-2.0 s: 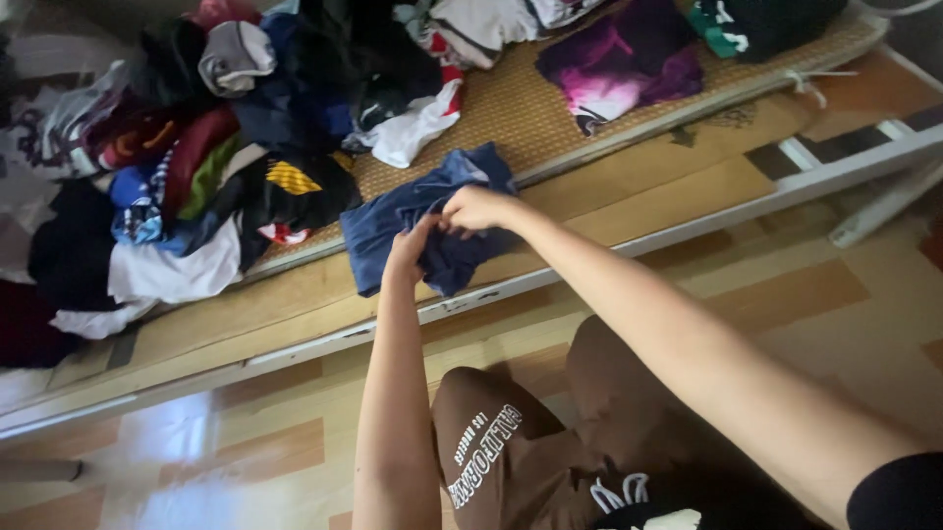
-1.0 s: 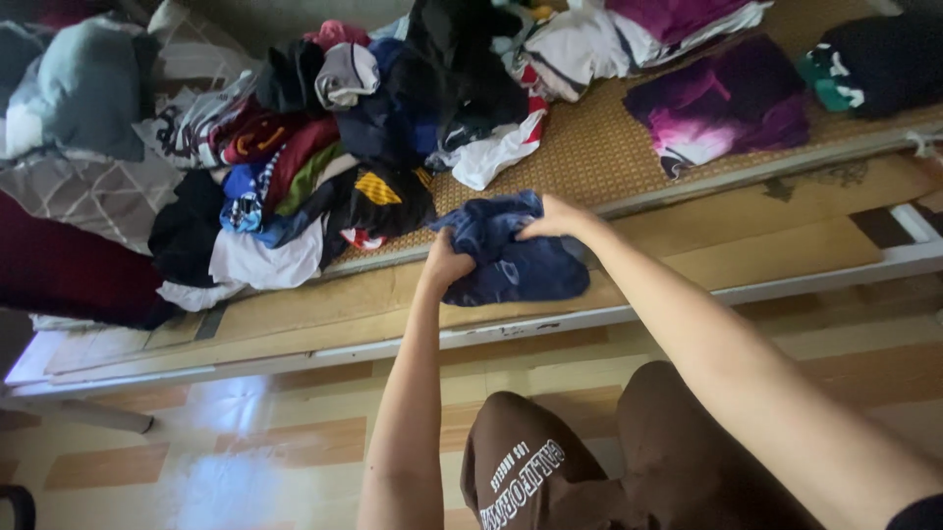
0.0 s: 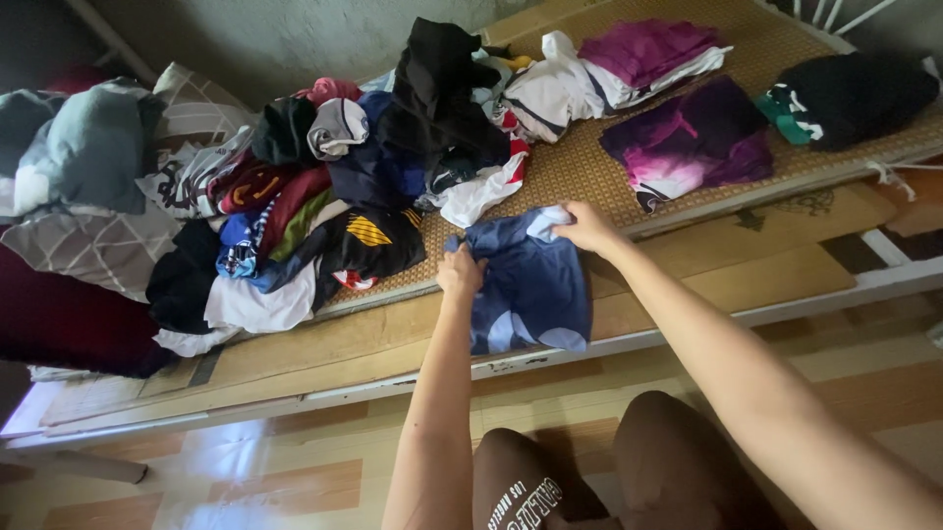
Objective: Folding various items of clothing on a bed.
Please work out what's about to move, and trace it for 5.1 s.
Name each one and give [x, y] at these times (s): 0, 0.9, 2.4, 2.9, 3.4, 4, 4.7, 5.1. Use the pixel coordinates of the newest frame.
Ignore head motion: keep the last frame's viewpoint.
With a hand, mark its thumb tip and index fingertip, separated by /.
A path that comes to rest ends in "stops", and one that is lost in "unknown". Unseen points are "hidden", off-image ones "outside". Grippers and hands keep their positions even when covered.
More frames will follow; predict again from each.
navy blue jersey: [528, 283] [509, 260] [518, 293] [524, 296] [639, 179] [661, 166] [665, 165] [597, 186]
left hand: [484, 261]/[463, 249] [472, 296]/[457, 301] [491, 267]/[455, 254] [509, 259]/[502, 271] [607, 149]/[599, 147] [625, 167]/[608, 172] [638, 168]/[618, 175] [553, 163]/[568, 171]
right hand: [553, 230]/[558, 212] [556, 288]/[568, 288] [536, 273]/[537, 236] [541, 279]/[547, 282] [662, 148]/[665, 132] [693, 145]/[721, 126] [700, 145]/[716, 124] [632, 165]/[643, 144]

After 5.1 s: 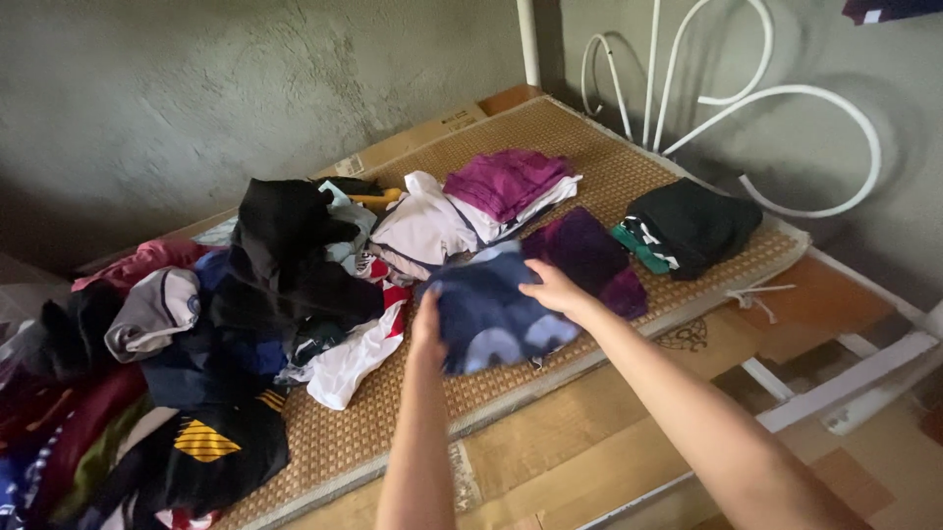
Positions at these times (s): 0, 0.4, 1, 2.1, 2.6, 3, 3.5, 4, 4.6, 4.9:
navy blue jersey: [494, 309] [467, 339] [461, 343] [478, 327] [493, 306] stops
purple and pink patterned garment: [585, 262] [549, 283] [575, 264] stops
left hand: [440, 291]/[459, 294] [452, 333]/[405, 320] [606, 323]/[552, 269] [498, 330]/[455, 305] [476, 332]/[433, 322] [481, 351]/[442, 335] [289, 450]/[272, 428] outside outside outside
right hand: [526, 282]/[532, 257] [553, 297]/[573, 246] [624, 256]/[632, 221] [513, 321]/[494, 297] [479, 324]/[481, 294] [485, 338]/[484, 305] [326, 425]/[297, 395] [163, 521]/[114, 498] [169, 514]/[138, 501] [164, 518]/[131, 490]

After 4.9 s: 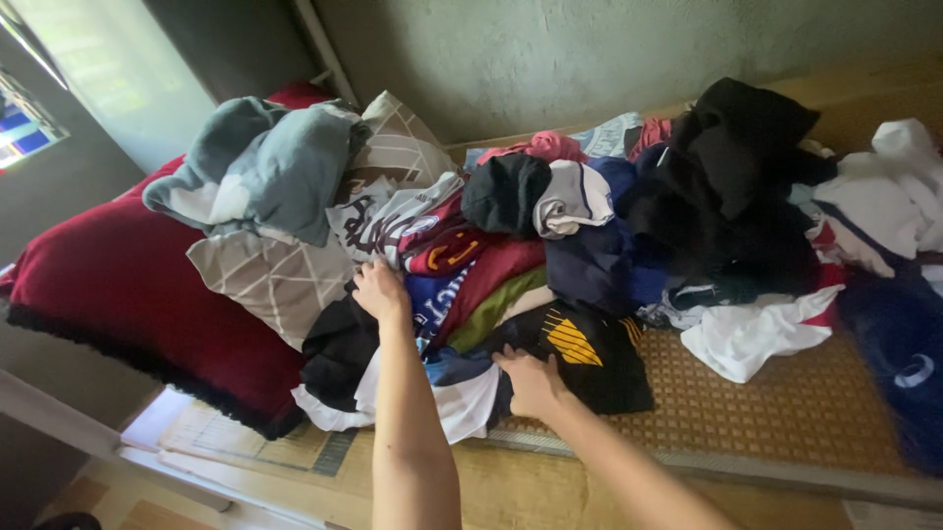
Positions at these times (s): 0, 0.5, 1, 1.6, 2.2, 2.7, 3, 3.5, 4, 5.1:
light gray lettered jersey: [390, 218] [390, 227] [526, 455] [787, 464] [725, 456] [717, 460] [725, 424] [722, 436] [713, 437] [735, 470]
left hand: [392, 269]/[385, 263] [401, 272]/[401, 259] [545, 362]/[529, 344] [747, 438]/[727, 390] [652, 456]/[625, 423] [625, 406]/[613, 407] [611, 344]/[609, 353] [632, 414]/[613, 404] [607, 390]/[608, 398] [651, 414]/[610, 420]
right hand: [519, 396]/[497, 356] [511, 405]/[494, 365] [544, 401]/[551, 356] [880, 370]/[878, 333] [871, 487]/[834, 471] [763, 417]/[782, 403] [818, 388]/[815, 368] [808, 426]/[805, 415] [809, 417]/[800, 407] [828, 429]/[870, 403]

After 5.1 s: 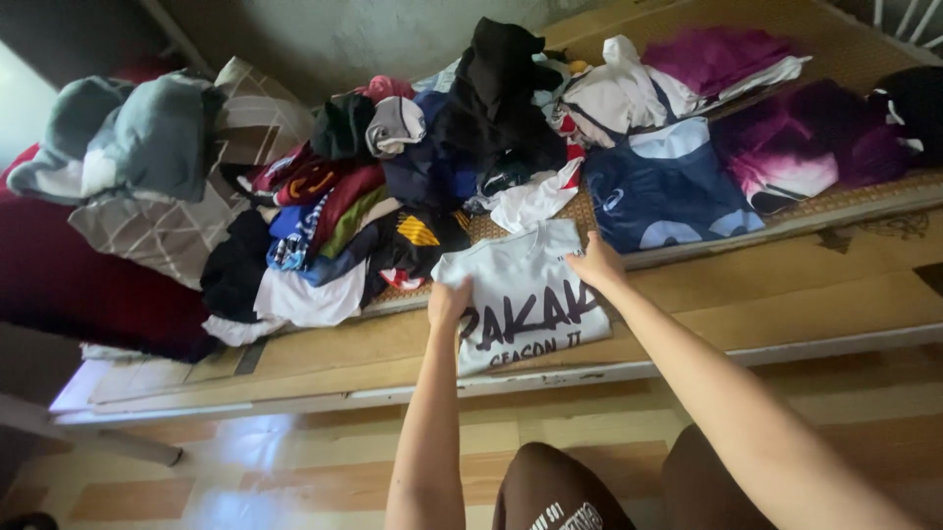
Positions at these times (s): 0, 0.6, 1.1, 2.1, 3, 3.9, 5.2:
light gray lettered jersey: [523, 297] [524, 293] [526, 289] [524, 292] [606, 217] [655, 198] [671, 182]
left hand: [469, 277]/[448, 290] [472, 271]/[452, 266] [470, 264]/[458, 271] [506, 277]/[481, 260] [560, 198]/[540, 195] [616, 216]/[590, 205] [634, 209]/[615, 186]
right hand: [566, 254]/[592, 233] [560, 248]/[574, 229] [552, 256]/[558, 218] [525, 289]/[518, 263] [622, 192]/[621, 184] [700, 209]/[695, 182] [644, 203]/[644, 179]

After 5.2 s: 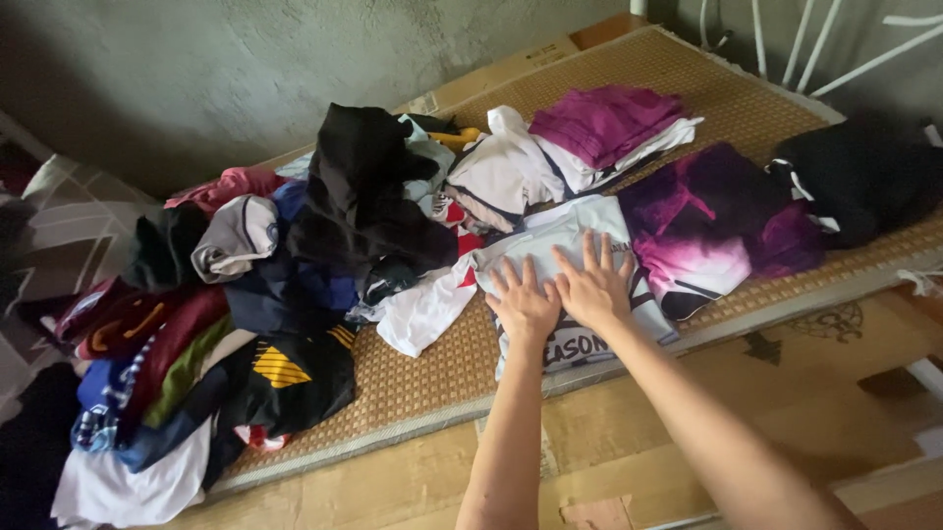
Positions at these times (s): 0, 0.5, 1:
left hand: [548, 283]/[524, 255] [564, 316]/[535, 284] [532, 364]/[524, 338]
right hand: [558, 276]/[555, 246] [573, 283]/[574, 248] [595, 307]/[598, 287]

